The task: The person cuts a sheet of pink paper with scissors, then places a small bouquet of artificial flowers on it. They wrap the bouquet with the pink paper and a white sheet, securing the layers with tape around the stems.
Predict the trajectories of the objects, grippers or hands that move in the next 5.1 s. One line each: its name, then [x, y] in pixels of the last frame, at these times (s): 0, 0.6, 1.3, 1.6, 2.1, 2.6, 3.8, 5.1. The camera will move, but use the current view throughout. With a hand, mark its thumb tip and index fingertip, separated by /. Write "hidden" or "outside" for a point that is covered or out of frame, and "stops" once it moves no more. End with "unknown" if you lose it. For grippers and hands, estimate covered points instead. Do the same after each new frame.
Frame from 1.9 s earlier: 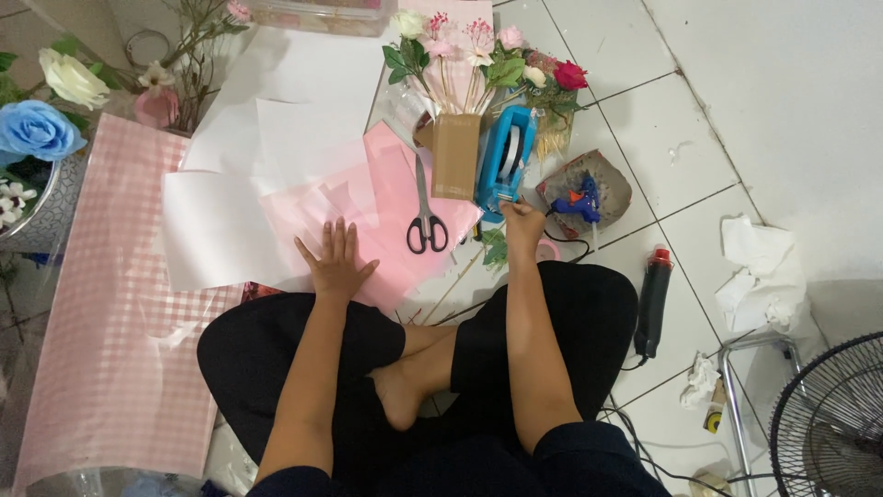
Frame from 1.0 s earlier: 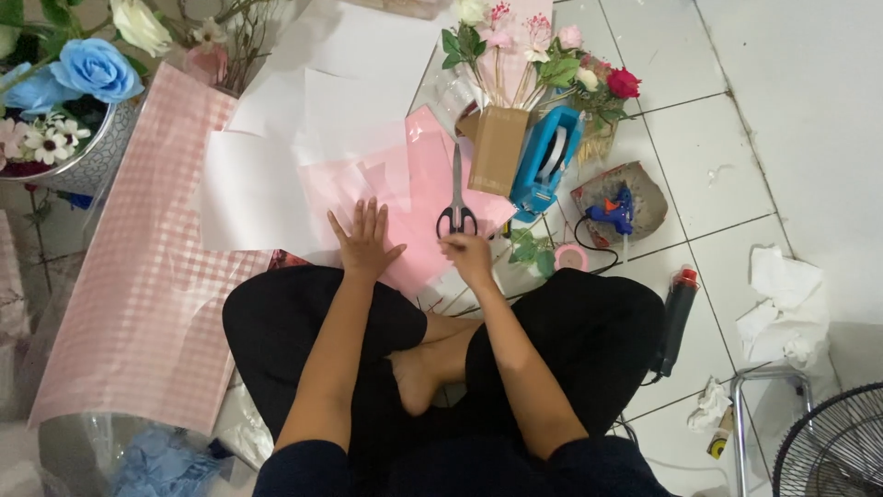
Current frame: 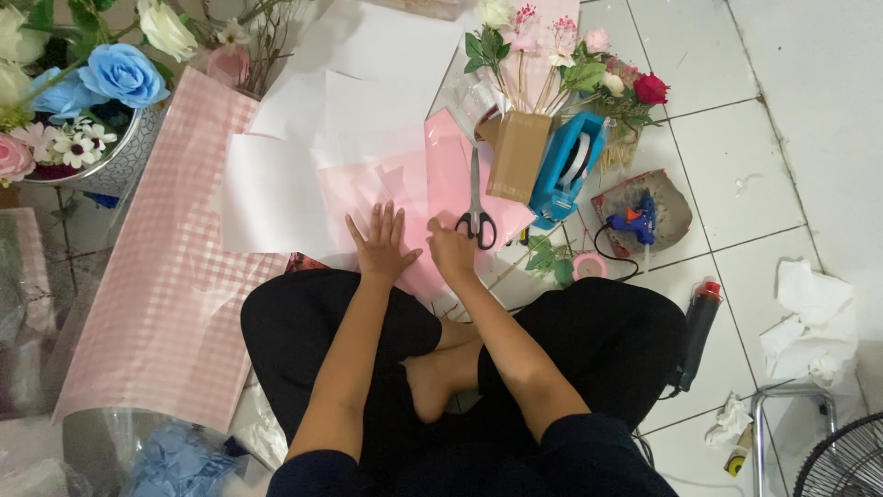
black-handled scissors: [475, 208] [476, 205] [501, 276] [508, 284] stops
small bouquet with brown block base: [526, 108] [526, 108] [526, 108] [524, 107] [523, 116] [446, 207] [409, 206] [390, 205]
folded translucent pink paper: [373, 197] [373, 197] [385, 214] [384, 218] [390, 228] [362, 201] [468, 258] [468, 258]
left hand: [421, 251]/[402, 211] [421, 253]/[403, 213] [430, 275]/[419, 240] [419, 279]/[430, 255] [436, 282]/[444, 264] [382, 235]/[371, 214] [397, 245]/[371, 207] [377, 235]/[349, 188]
right hand: [429, 242]/[431, 233] [448, 246]/[447, 228] [492, 251]/[495, 256] [504, 173]/[538, 153] [492, 181]/[523, 162] [427, 261]/[454, 245] [498, 202]/[513, 184] [491, 223]/[494, 230]

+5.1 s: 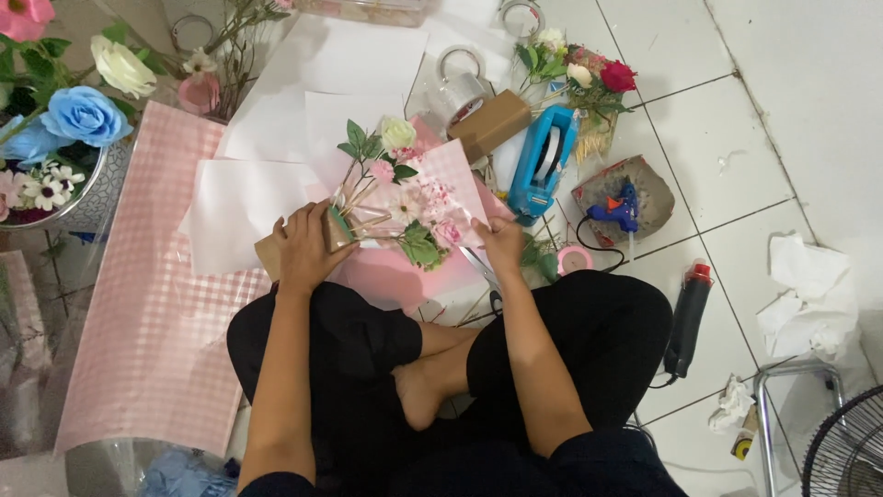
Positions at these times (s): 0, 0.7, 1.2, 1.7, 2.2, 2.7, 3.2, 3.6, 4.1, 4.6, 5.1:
small bouquet with brown block base: [370, 214] [385, 240] [383, 238] [356, 180] [407, 214] [399, 218] [398, 220] [398, 221] [401, 225] [397, 222] [393, 222]
left hand: [358, 245]/[326, 201] [366, 273]/[356, 226] [364, 269]/[353, 223] [378, 229]/[318, 200] [383, 236]/[383, 236] [380, 240]/[380, 244] [376, 241]/[376, 245] [377, 237]/[375, 243] [367, 245]/[366, 249] [385, 249]/[380, 253] [393, 252]/[381, 250]
right hand: [475, 223]/[479, 229] [473, 208]/[481, 210] [486, 209]/[487, 213] [466, 227]/[465, 220] [412, 237]/[424, 225] [407, 241]/[414, 229] [411, 241]/[415, 229] [410, 243]/[418, 234] [413, 245]/[424, 235] [410, 245]/[423, 232] [408, 244]/[416, 228]

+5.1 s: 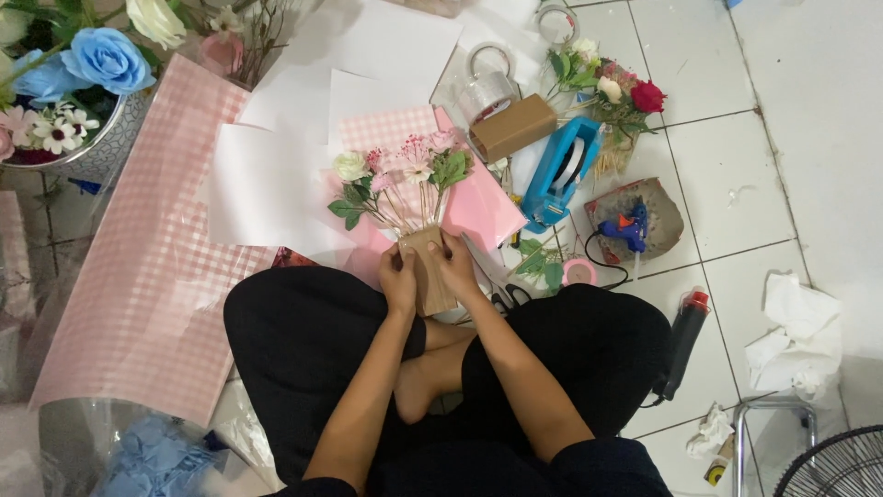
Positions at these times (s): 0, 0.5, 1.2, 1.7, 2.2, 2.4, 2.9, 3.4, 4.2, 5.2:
small bouquet with brown block base: [413, 217] [414, 217] [410, 218] [421, 222] [427, 219] [429, 218] [432, 218] [432, 219] stops
right hand: [429, 242]/[437, 226] [430, 242]/[443, 232] [422, 248]/[434, 234] [569, 199]/[562, 227] [551, 240]/[559, 227] [557, 235]/[557, 236] [556, 253]/[557, 239] [558, 229]/[555, 235] [424, 255]/[397, 254] [427, 256]/[402, 220]

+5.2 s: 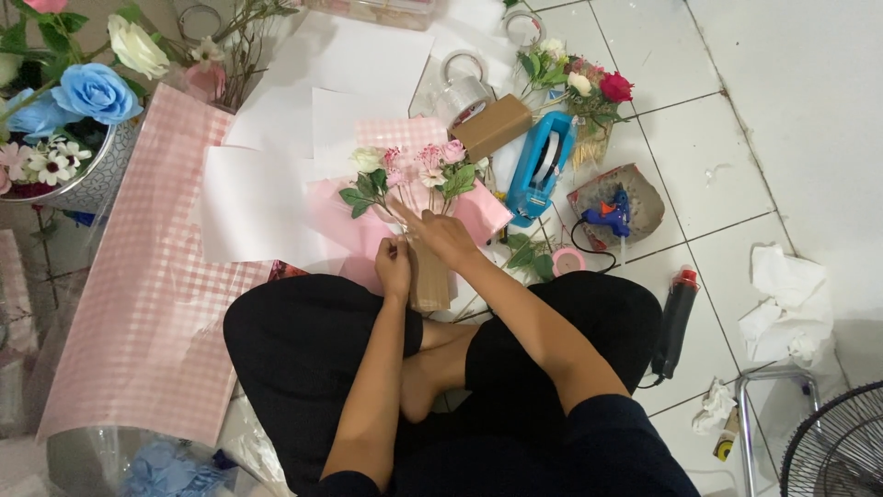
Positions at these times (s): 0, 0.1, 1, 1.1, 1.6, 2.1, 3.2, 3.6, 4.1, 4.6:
small bouquet with brown block base: [419, 213] [419, 212] [425, 214] [425, 214] [420, 212] [416, 207] [419, 214] [414, 212] [430, 190] [410, 209]
left hand: [400, 237]/[402, 244] [399, 239]/[401, 245] [410, 235]/[408, 240] [412, 234]/[410, 239] [405, 233]/[400, 236] [401, 234]/[399, 233] [409, 229]/[403, 229] [401, 229]/[394, 222] [419, 231]/[419, 221] [419, 244]/[393, 236]
right hand: [419, 238]/[392, 205] [393, 215]/[408, 207] [413, 284]/[431, 235] [413, 283]/[430, 234] [411, 281]/[426, 236] [413, 279]/[426, 229] [416, 275]/[426, 234] [416, 277]/[427, 235] [418, 261]/[449, 219] [417, 266]/[430, 229]

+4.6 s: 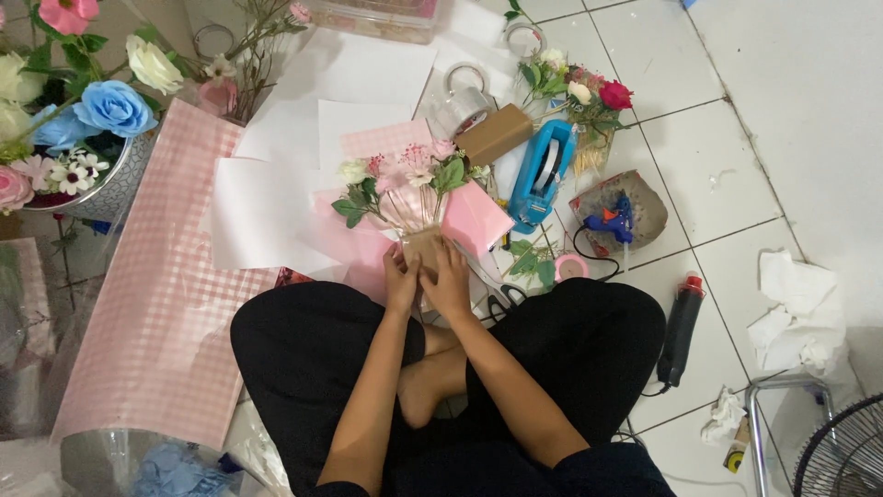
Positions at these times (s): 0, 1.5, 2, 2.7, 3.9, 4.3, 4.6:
folded translucent pink paper: [353, 240] [353, 240] [347, 223] [354, 218] [350, 226] stops
left hand: [422, 251]/[397, 244] [345, 225]/[311, 202] [385, 265]/[371, 235] [380, 255]/[353, 239] [390, 255]/[371, 253] stops
right hand: [419, 273]/[431, 236] [431, 260]/[444, 249] [427, 264]/[446, 239] [422, 256]/[441, 243] stops

